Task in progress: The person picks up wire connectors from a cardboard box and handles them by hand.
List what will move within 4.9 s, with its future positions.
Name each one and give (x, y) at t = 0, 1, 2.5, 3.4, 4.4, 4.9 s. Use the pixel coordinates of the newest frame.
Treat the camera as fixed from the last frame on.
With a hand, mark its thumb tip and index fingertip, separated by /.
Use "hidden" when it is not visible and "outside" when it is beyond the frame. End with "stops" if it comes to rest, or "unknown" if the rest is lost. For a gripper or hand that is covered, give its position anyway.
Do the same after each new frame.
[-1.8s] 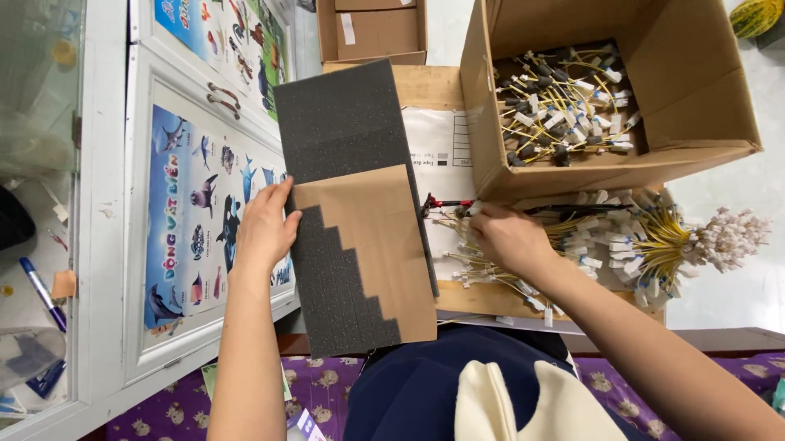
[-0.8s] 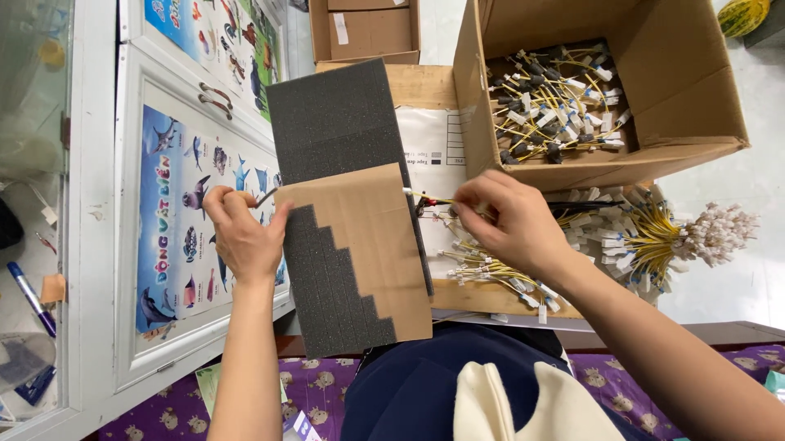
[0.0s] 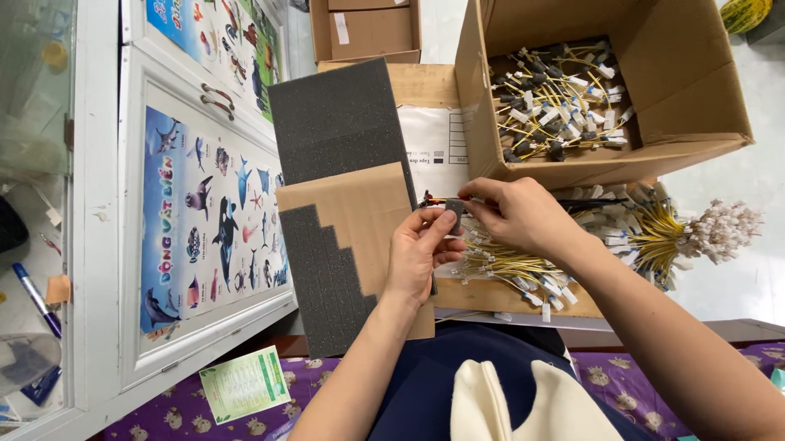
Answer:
small dark gray foam strip: (347, 260) (347, 260) (347, 260) (347, 260) (389, 229) (444, 210)
left hand: (446, 216)/(451, 215) (401, 204)/(456, 214) (364, 228)/(353, 203) (358, 273)/(347, 239) (374, 236)/(379, 234) (436, 223)/(434, 221)
right hand: (466, 207)/(465, 196) (469, 202)/(468, 192) (574, 120)/(580, 90) (484, 232)/(484, 227) (457, 196)/(456, 189) (460, 207)/(453, 192)

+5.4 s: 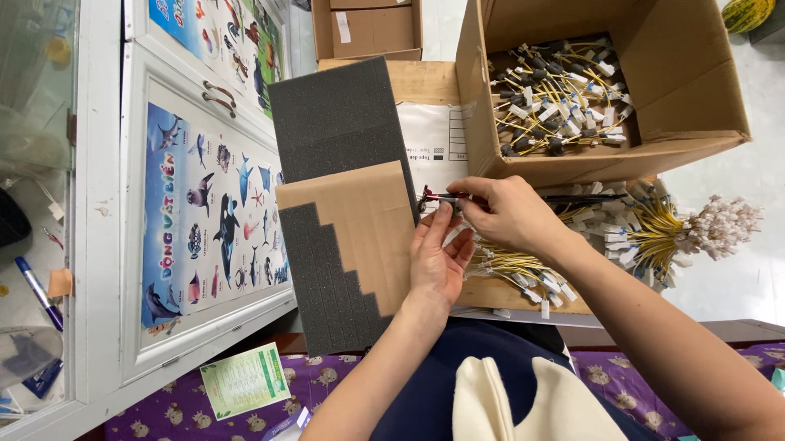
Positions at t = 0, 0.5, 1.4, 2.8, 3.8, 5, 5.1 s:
yellow wire with white connectors: (450, 198) (451, 198) (450, 225) hidden hidden hidden hidden
yellow wire with white connectors: hidden hidden hidden (442, 194) (451, 199) (445, 228) (445, 225)
small dark gray foam strip: (448, 206) (444, 197) (445, 225) hidden hidden hidden hidden
small dark gray foam strip: (329, 235) (329, 235) (329, 235) (326, 247) (445, 210) (440, 229) (438, 226)
left hand: (443, 209)/(445, 208) (396, 196)/(462, 205) (434, 237)/(424, 180) (343, 256)/(315, 241) (435, 219)/(435, 214) (401, 202)/(428, 192) (382, 200)/(420, 186)
right hand: (463, 203)/(453, 190) (463, 197)/(464, 189) (464, 229)/(467, 220) (447, 199)/(449, 190) (461, 203)/(453, 190) (464, 238)/(459, 223) (463, 238)/(458, 225)

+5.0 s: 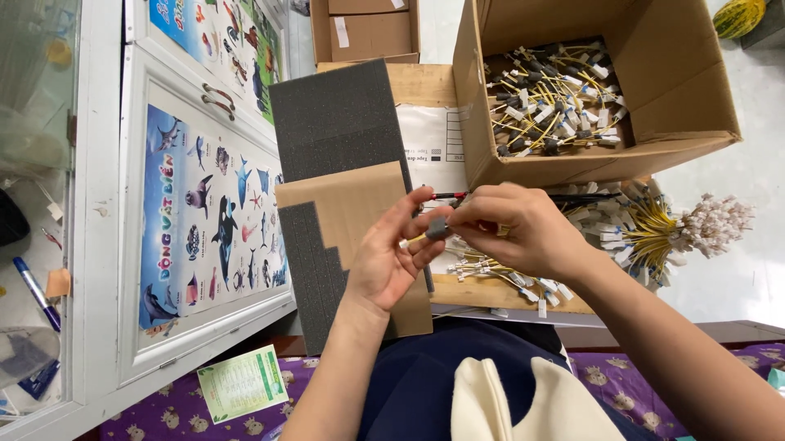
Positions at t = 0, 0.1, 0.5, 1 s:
left hand: (398, 203)/(425, 192) (379, 200)/(418, 186) (439, 241)/(426, 191) (312, 215)/(299, 188)
right hand: (460, 237)/(456, 222) (459, 237)/(455, 224) (459, 222)/(463, 230) (522, 148)/(521, 136)

